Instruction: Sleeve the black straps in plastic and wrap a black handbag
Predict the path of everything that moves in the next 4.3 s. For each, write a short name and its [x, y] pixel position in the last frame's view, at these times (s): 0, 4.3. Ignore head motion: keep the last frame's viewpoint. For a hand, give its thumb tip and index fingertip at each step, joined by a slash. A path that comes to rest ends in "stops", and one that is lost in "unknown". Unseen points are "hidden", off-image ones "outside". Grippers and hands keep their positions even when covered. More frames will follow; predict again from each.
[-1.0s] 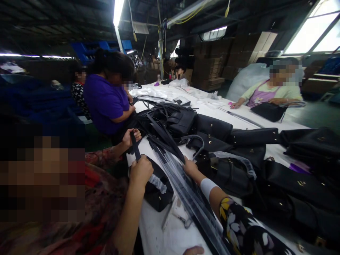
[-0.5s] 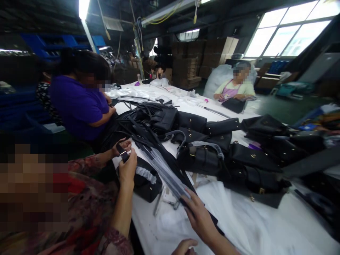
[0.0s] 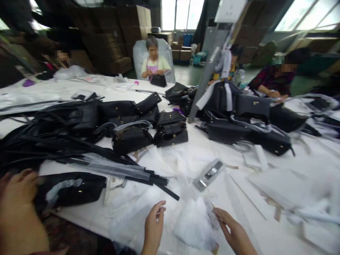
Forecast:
black handbag with plastic-wrapped handle: [270, 139] outside
left hand: [166, 209]/[167, 205] [271, 225]/[269, 223]
right hand: [219, 221]/[213, 212] outside

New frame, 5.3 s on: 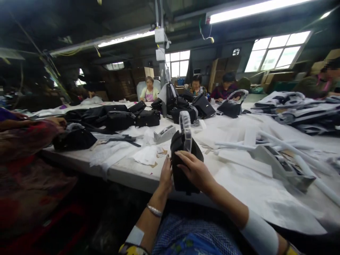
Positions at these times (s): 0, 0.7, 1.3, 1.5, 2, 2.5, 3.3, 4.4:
black handbag with plastic-wrapped handle: [186, 161] [189, 154] [188, 149] stops
short clear plastic sleeve: hidden hidden hidden [150, 152] [149, 151] [182, 186] [178, 192] [178, 196]
left hand: [169, 157]/[173, 153] [182, 163]/[177, 151] [158, 155]/[158, 154] [153, 153]/[148, 150] [146, 146]/[147, 147] [183, 181]/[182, 174] [180, 191]/[175, 193] [181, 193]/[178, 194]
right hand: [181, 164]/[176, 153] [196, 180]/[199, 168] [202, 179]/[202, 174] [202, 179]/[201, 175] [202, 183]/[200, 177] [183, 175]/[182, 177] [187, 177]/[185, 178] [187, 173]/[188, 173]

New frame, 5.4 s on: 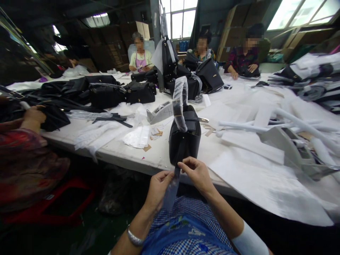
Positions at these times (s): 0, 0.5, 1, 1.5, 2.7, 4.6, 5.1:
short clear plastic sleeve: [171, 193] [177, 163] [176, 158] [176, 158] [177, 162] [175, 158] [175, 159]
left hand: [175, 173]/[177, 174] [179, 147]/[181, 147] [171, 146]/[175, 145] [177, 152]/[176, 149] [181, 155]/[181, 157] [179, 165]/[173, 163] unknown
right hand: [179, 163]/[181, 168] [186, 153]/[182, 153] [179, 146]/[177, 149] [179, 142]/[178, 148] [181, 145]/[178, 152] [324, 154]/[325, 157] unknown

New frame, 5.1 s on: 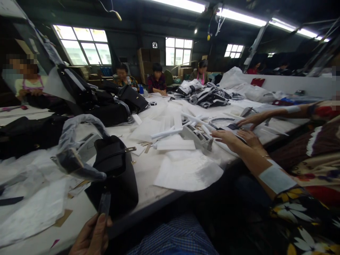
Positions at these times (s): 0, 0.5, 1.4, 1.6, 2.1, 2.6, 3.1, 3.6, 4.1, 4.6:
black handbag with plastic-wrapped handle: [114, 177] [114, 177] [114, 177] [114, 177] [114, 177] [114, 177] [114, 177] [105, 174] [112, 179] [93, 180]
short clear plastic sleeve: [105, 208] [105, 208] [103, 209] [107, 209] [102, 215] [103, 214] [106, 218] [101, 230] [113, 220] [103, 214]

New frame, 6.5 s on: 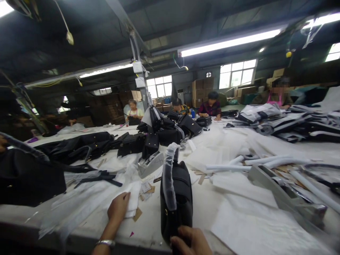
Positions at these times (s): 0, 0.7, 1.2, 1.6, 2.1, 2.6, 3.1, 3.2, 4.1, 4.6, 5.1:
short clear plastic sleeve: [131, 199] outside outside outside outside outside [164, 246] [166, 244] [168, 227] [168, 230] outside
left hand: [129, 193]/[130, 199] [159, 253]/[163, 249] [156, 243]/[159, 241] outside outside [164, 232]/[171, 234] [161, 221]/[167, 216] [166, 229]/[169, 224] [166, 243]/[171, 223] [165, 245]/[169, 226] [159, 242]/[162, 236]
right hand: [173, 238]/[176, 245] [166, 247]/outside [167, 250]/outside [171, 240]/[167, 239] [166, 238]/[163, 235] [175, 228]/[171, 236] [169, 223]/[170, 229] [169, 223]/[170, 229] [170, 214]/[173, 235] [167, 221]/[169, 237] [171, 221]/[171, 238]

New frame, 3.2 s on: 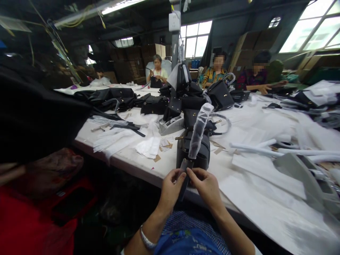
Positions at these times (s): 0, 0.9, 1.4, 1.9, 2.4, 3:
short clear plastic sleeve: [182, 181] [186, 171] [185, 173] [182, 189] [186, 179] [186, 175]
left hand: [185, 172]/[186, 170] [183, 180]/[189, 170] [181, 181]/[186, 171] [179, 177]/[179, 175] [190, 181]/[186, 180] [192, 182]/[186, 178]
right hand: [188, 169]/[186, 174] [190, 164]/[189, 178] [187, 167]/[186, 177] [191, 168]/[187, 179] [193, 172]/[190, 183] [339, 185]/[339, 195]

